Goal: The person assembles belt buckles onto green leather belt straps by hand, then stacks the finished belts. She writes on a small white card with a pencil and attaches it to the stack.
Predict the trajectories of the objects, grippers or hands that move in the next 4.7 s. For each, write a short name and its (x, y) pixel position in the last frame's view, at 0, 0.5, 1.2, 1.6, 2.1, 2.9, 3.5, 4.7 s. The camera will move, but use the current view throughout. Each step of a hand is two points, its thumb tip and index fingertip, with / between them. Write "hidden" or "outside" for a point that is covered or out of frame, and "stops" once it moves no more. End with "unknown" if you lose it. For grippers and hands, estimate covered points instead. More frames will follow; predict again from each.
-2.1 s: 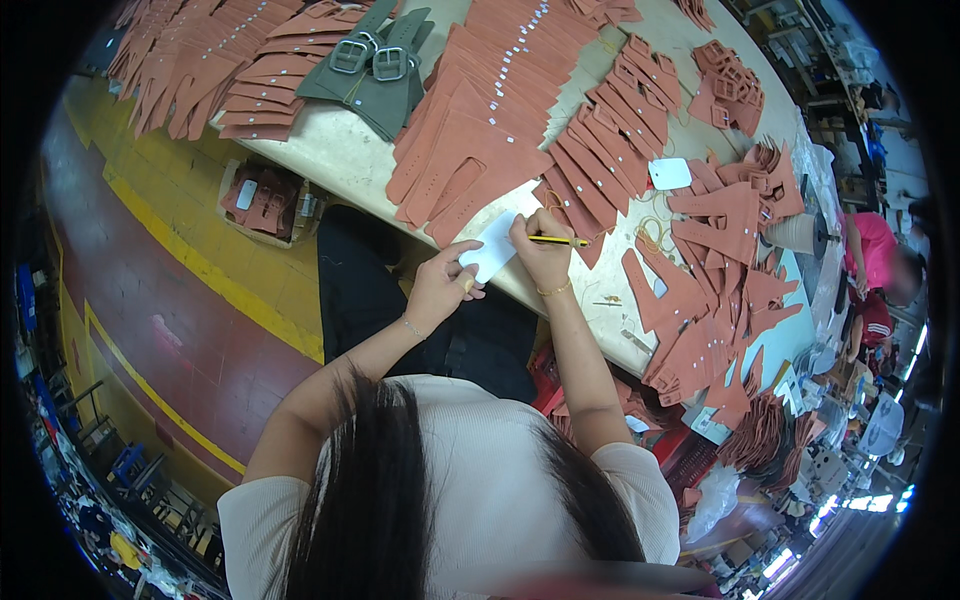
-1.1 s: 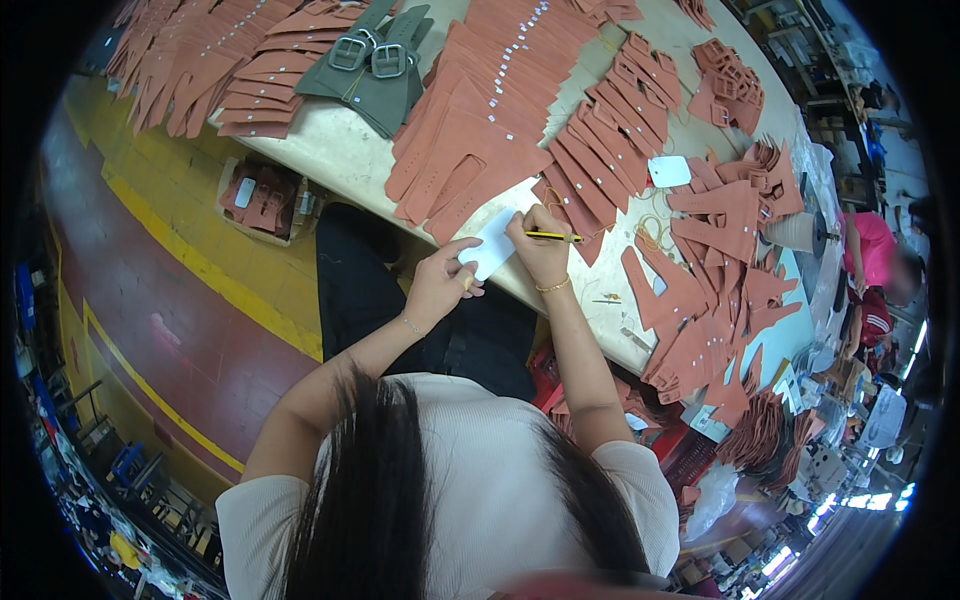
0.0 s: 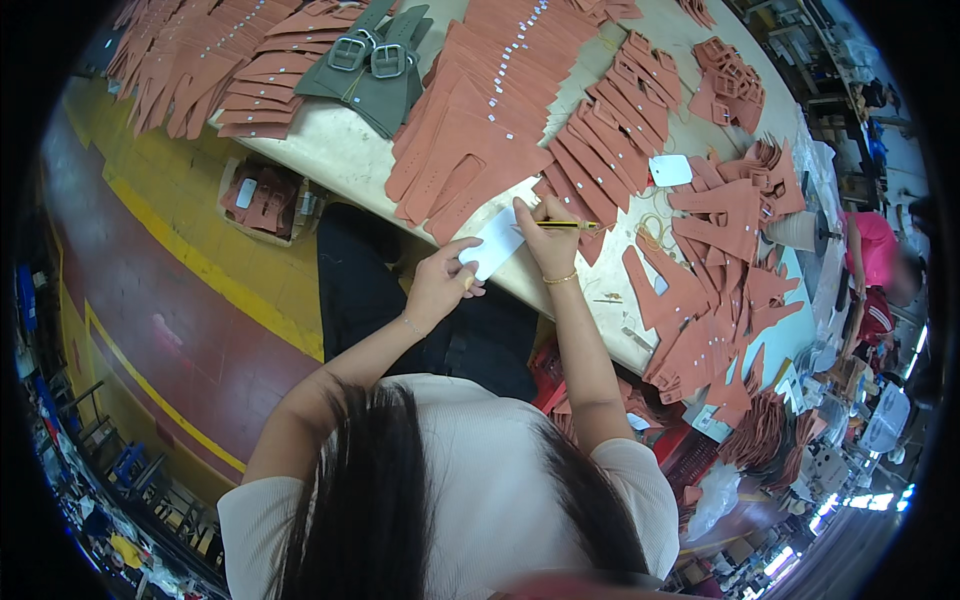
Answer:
small white card: (492, 244) (492, 245) (492, 244) (495, 245) (459, 217) (393, 117) (374, 100) (359, 93)
yellow and black pencil: (566, 223) (564, 224) (567, 223) (572, 225) (517, 240) (399, 140) (384, 109) (378, 100)
left hand: (474, 266)/(481, 244) (475, 265)/(481, 244) (476, 264)/(481, 244) (474, 266)/(480, 244) (420, 239)/(427, 219) (364, 94)/(357, 89) (357, 105)/(358, 102) (324, 79)/(321, 67)
right hand: (518, 203)/(539, 226) (523, 204)/(539, 224) (528, 204)/(541, 222) (528, 200)/(541, 218) (480, 212)/(500, 166) (406, 118)/(420, 116) (386, 94)/(396, 91) (376, 95)/(393, 87)

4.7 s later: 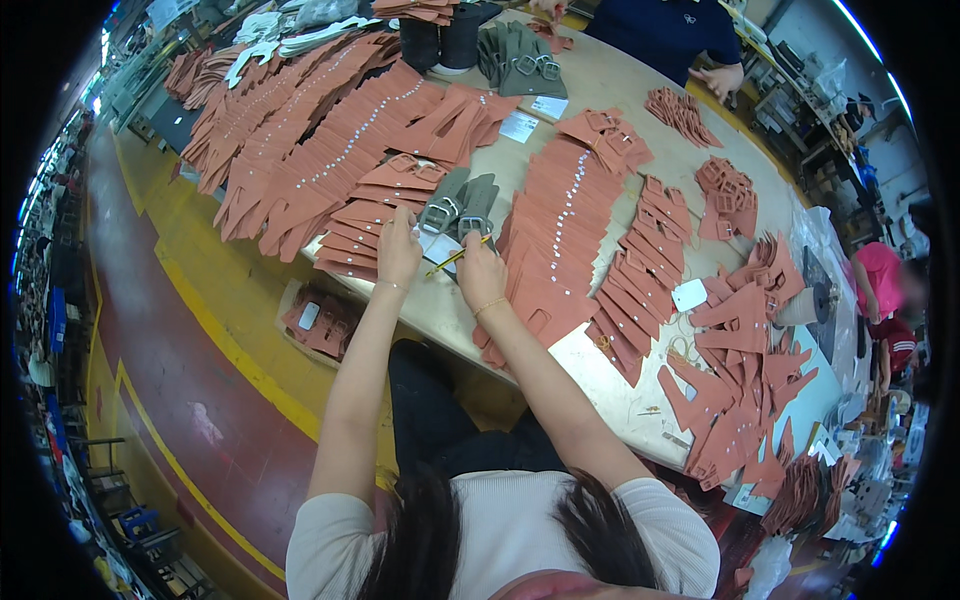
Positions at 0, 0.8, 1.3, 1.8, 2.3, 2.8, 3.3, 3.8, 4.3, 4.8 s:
small white card: (441, 249) (429, 228) (413, 232) hidden hidden hidden hidden (465, 322) (560, 354) (558, 380)
yellow and black pencil: (456, 256) (538, 380) (579, 387) (588, 392) (597, 425) (585, 432) (613, 398) (627, 424) (654, 442) (661, 462)
stack of green buckled belts: (454, 222) (456, 218) (460, 206) (477, 285) (491, 309) (503, 316) (509, 318) (521, 306) (589, 308) (578, 314)
left hand: (410, 233)/(409, 223) (424, 228)/(428, 235) (423, 236)/(421, 209) (431, 295)/(463, 281) (455, 313)/(487, 301) (463, 315)/(499, 304) (465, 315)/(496, 300) (470, 332)/(492, 302) (560, 363)/(563, 325) (490, 401)/(478, 273)
right hand: (454, 252)/(468, 246) (521, 360)/(538, 356) (567, 359)/(574, 359) (570, 353)/(577, 346) (560, 391)/(587, 385) (542, 409)/(572, 387) (572, 381)/(606, 340) (598, 429)/(607, 368) (610, 414)/(638, 403) (623, 462)/(603, 396)

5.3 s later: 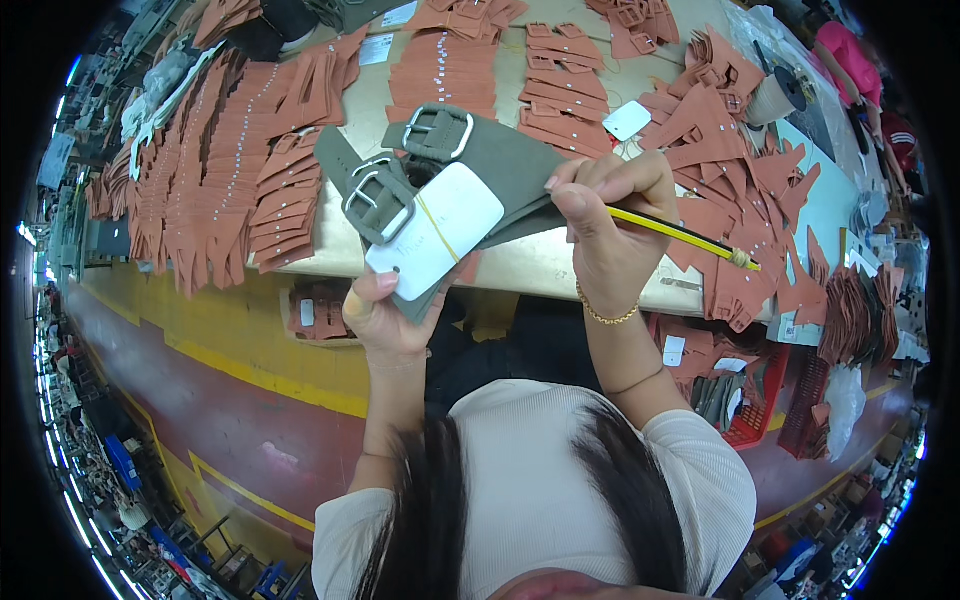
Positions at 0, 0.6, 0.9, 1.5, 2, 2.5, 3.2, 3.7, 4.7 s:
small white card: (435, 229) (437, 230) (420, 234) (430, 244) (441, 251) (455, 254) (457, 254) (459, 257) (462, 260)
yellow and black pencil: (675, 232) (559, 232) (539, 234) (521, 232) (592, 235) (590, 252) (597, 247) (597, 244) (613, 227)
stack of green buckled belts: (427, 187) (413, 183) (392, 189) (389, 205) (399, 212) (405, 214) stops
left hand: (385, 285)/(404, 200) (393, 279)/(390, 191) (379, 289)/(377, 193) (408, 262)/(401, 203) (423, 270)/(396, 216) (439, 282)/(388, 219) (443, 284)/(389, 220) stops
right hand: (550, 191)/(605, 197) (477, 198)/(504, 172) (445, 196)/(485, 173) (436, 201)/(469, 173) (456, 228)/(511, 227) (479, 213)/(532, 240) (489, 206)/(541, 230) (492, 204)/(546, 232) (515, 181)/(562, 212)

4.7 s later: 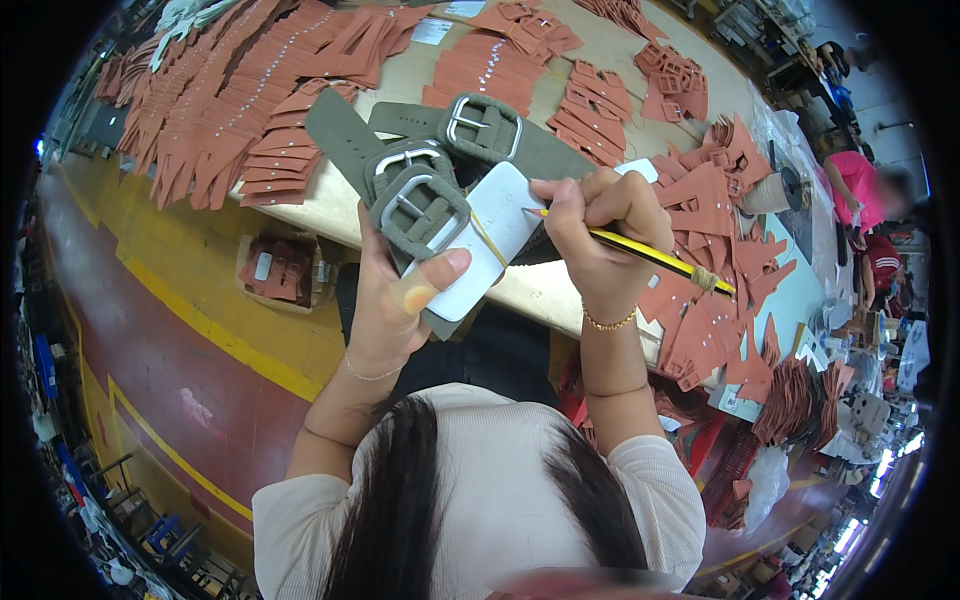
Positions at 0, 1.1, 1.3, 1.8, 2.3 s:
small white card: (483, 240) (482, 241) (453, 251) (551, 322) (650, 414)
yellow and black pencil: (633, 249) (650, 245) (660, 281) (623, 342) (658, 461)
stack of green buckled belts: (447, 183) (449, 185) (460, 197) (587, 283) (669, 423)
left hand: (466, 258)/(421, 182) (461, 258)/(422, 185) (431, 275)/(414, 202) (523, 303)/(539, 246) (609, 391)/(642, 334)
right hand: (560, 183)/(593, 223) (580, 177)/(610, 202) (637, 180)/(636, 152) (616, 344)/(614, 290) (659, 440)/(667, 432)

